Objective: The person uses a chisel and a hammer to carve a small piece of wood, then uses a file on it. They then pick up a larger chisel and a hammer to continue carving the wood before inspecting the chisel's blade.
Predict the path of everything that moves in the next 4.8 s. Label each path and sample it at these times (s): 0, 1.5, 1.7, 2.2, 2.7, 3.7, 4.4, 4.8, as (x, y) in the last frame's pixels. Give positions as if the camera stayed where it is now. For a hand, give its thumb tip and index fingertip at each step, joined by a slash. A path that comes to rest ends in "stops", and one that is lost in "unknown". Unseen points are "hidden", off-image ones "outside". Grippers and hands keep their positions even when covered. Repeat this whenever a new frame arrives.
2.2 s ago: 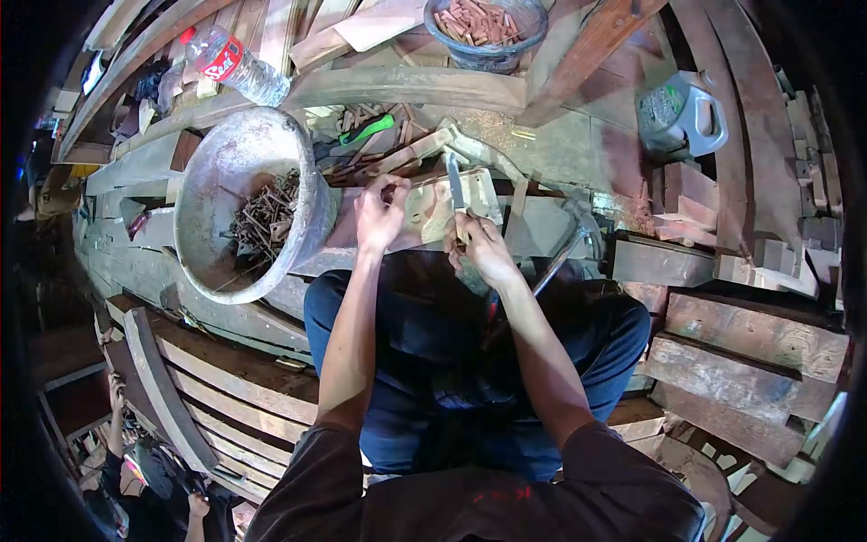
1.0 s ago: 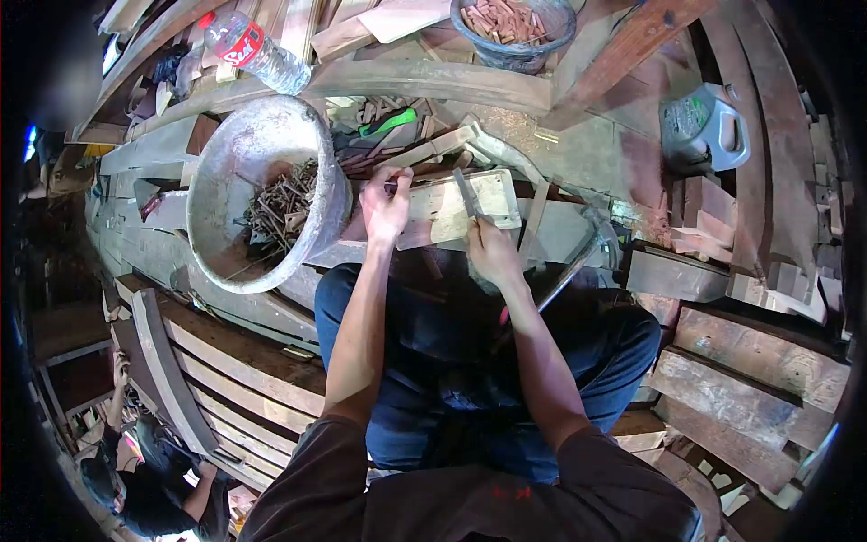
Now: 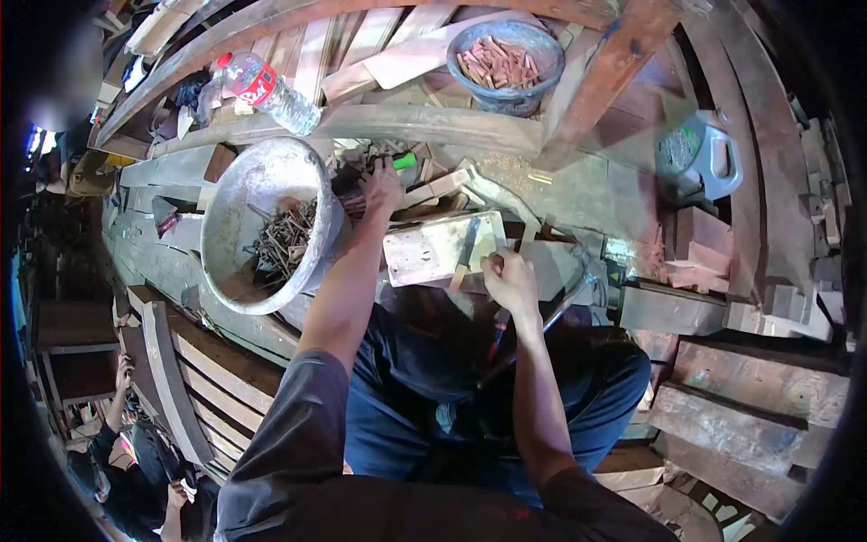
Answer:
small knife with wooden handle: (465, 253) (436, 250) (435, 251) (443, 250) stops
green-handled chisel: (387, 165) (336, 246) (333, 250) (408, 228) (458, 219) (466, 233) (457, 225) (450, 228)
left hand: (399, 181)/(387, 158) (349, 237)/(318, 218) (352, 241)/(327, 222) (436, 194)/(420, 196) (486, 198)/(466, 201) (495, 214)/(478, 216) (485, 205)/(469, 211) (480, 210)/(462, 213)
right hand: (486, 260)/(494, 265) (467, 265)/(468, 250) (468, 265)/(467, 238) (525, 298)/(529, 286) (503, 306)/(508, 299) (511, 304)/(516, 298) (507, 318)/(523, 313) (504, 320)/(520, 317)

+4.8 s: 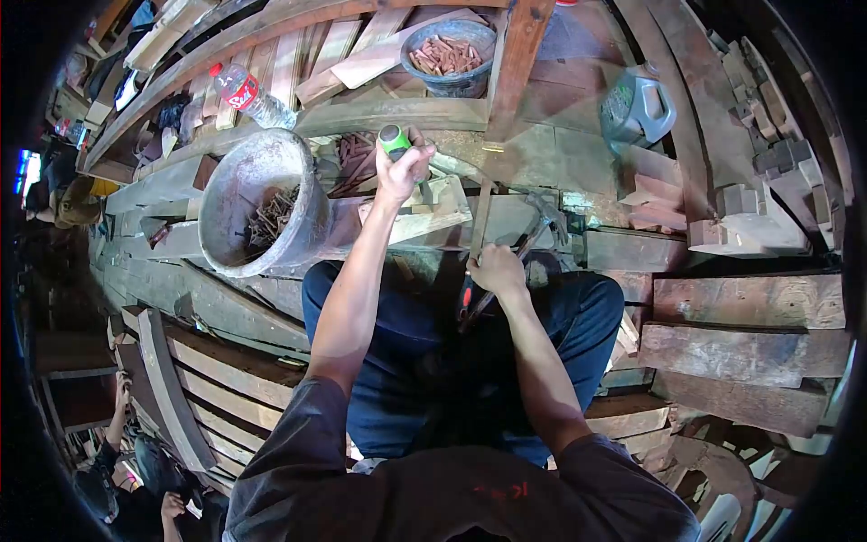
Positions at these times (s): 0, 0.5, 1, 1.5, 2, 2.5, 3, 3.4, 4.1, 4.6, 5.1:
file with red and black handle: (477, 241) (477, 241) (477, 241) (477, 241) (477, 241) (477, 241) (477, 241) (476, 242) (474, 236) (462, 246) (451, 254)
left hand: (429, 148)/(416, 153) (438, 151)/(428, 154) (438, 151)/(431, 149) (425, 148)/(414, 153) (428, 147)/(417, 153) (433, 151)/(422, 157) (434, 155)/(429, 155) (428, 150)/(421, 154) (432, 155)/(433, 151) stops
right hand: (471, 261)/(487, 259) (470, 266)/(485, 265) (458, 224)/(458, 213) (448, 211)/(443, 207) (444, 210)/(441, 207) (444, 210)/(443, 207) (462, 259)/(487, 251) (453, 274)/(472, 271) (466, 268)/(469, 273) (472, 271)/(486, 269) (491, 267)/(490, 271)

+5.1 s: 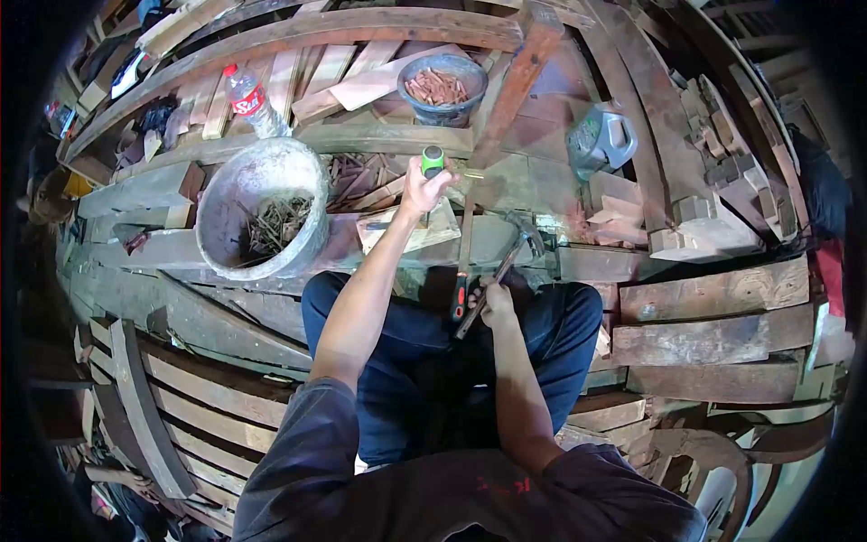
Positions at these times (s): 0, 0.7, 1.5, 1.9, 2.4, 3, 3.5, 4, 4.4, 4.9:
metal claw hammer: (508, 260) (527, 149) (512, 127) (493, 150) (506, 165) (533, 126) (490, 156) (497, 141) (511, 128) (517, 125)
right hand: (481, 277)/(480, 281) (535, 230)/(544, 248) (533, 211)/(549, 222) (518, 223)/(538, 231) (527, 236)/(537, 250) (543, 210)/(554, 224) (524, 219)/(542, 228) (533, 212)/(549, 221) (539, 197)/(557, 212) (530, 200)/(547, 214)

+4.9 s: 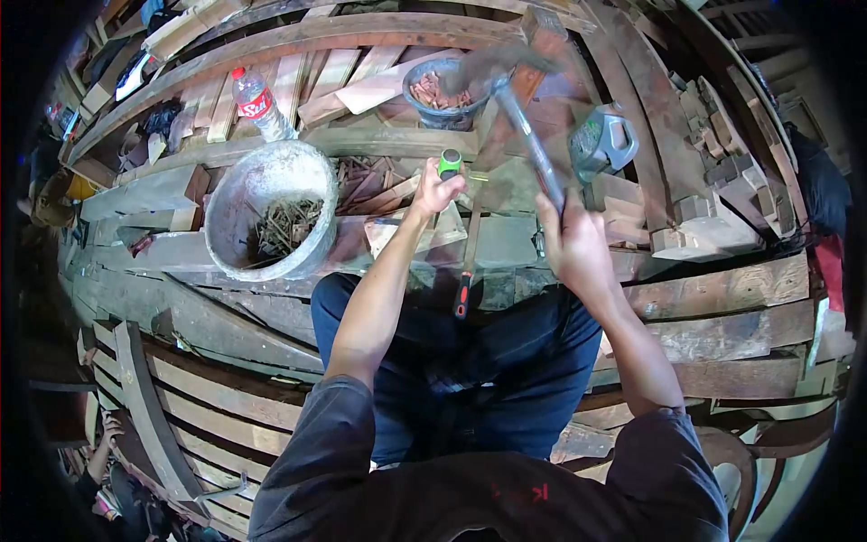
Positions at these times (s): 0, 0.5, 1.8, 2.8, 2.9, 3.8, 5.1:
metal claw hammer: (524, 129) (505, 160) (515, 133) (513, 126) (513, 131) (509, 155) (517, 141)
right hand: (539, 201)/(554, 214) (541, 222)/(557, 229) (536, 209)/(554, 222) (547, 194)/(566, 212) (538, 208)/(553, 218) (542, 211)/(556, 224) (548, 213)/(561, 224)

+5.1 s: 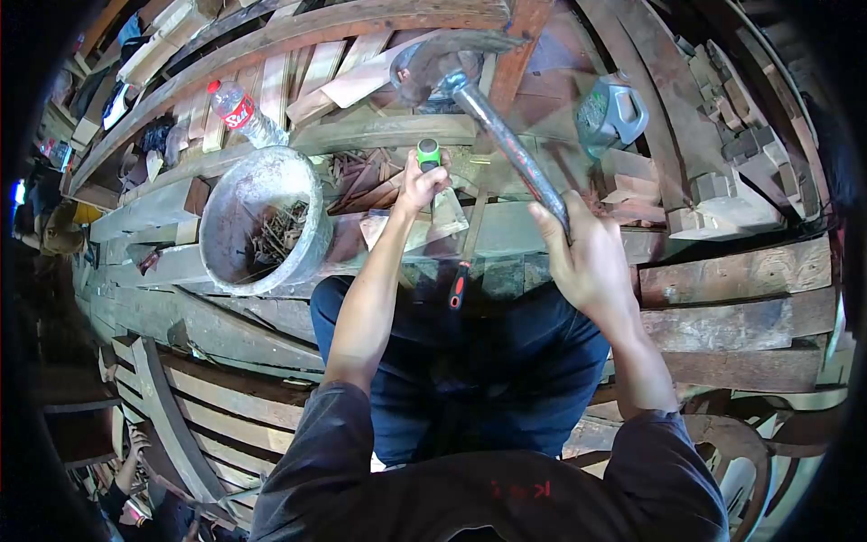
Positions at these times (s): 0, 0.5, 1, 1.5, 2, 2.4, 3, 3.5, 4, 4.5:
green-handled chisel: (428, 168) (431, 167) (426, 168) (410, 260) (443, 289) (450, 266) (450, 259) stops
metal claw hammer: (494, 129) (486, 142) (526, 131) (537, 221) (537, 228) (529, 231) (528, 232) stops
left hand: (443, 171)/(443, 170) (446, 170)/(447, 165) (441, 172)/(445, 163) (428, 272)/(420, 262) (454, 302)/(459, 289) (469, 272)/(458, 254) (392, 217)/(391, 197) (403, 210)/(405, 201) (411, 223)/(416, 214) (415, 219)/(418, 209)
right hand: (535, 212)/(555, 221) (524, 214)/(546, 223) (561, 213)/(576, 232) (545, 257)/(547, 276) (541, 258)/(542, 279) (536, 262)/(535, 281) stops

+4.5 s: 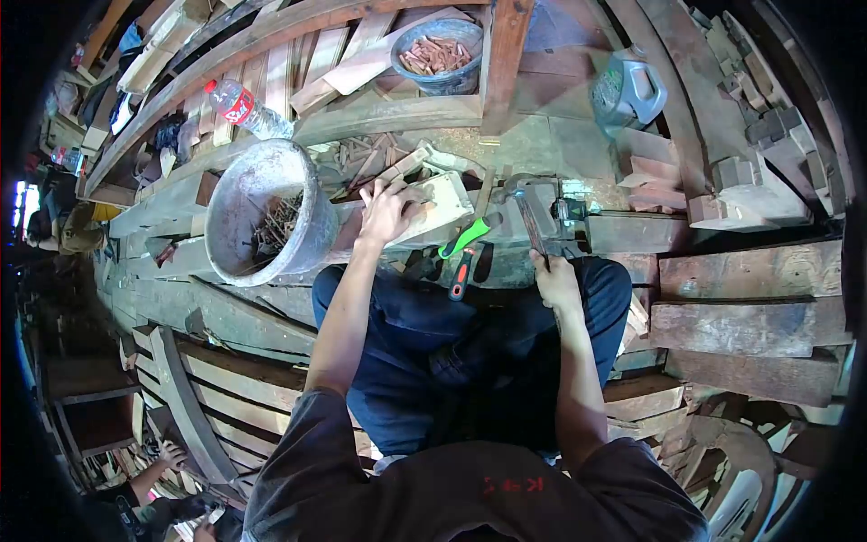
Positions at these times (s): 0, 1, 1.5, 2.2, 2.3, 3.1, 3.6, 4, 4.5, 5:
green-handled chisel: (452, 247) (453, 242) (394, 226) (409, 178) (409, 177) (404, 172) (406, 166) (413, 167) (357, 184) (424, 179)
left hand: (415, 206)/(418, 195) (475, 244)/(467, 224) (419, 217)/(409, 226) (421, 162)/(420, 174) (420, 163)/(418, 174) (415, 156)/(411, 167) (413, 143)/(412, 158) (419, 146)/(418, 159) (362, 159)/(359, 163) (445, 172)/(433, 168)

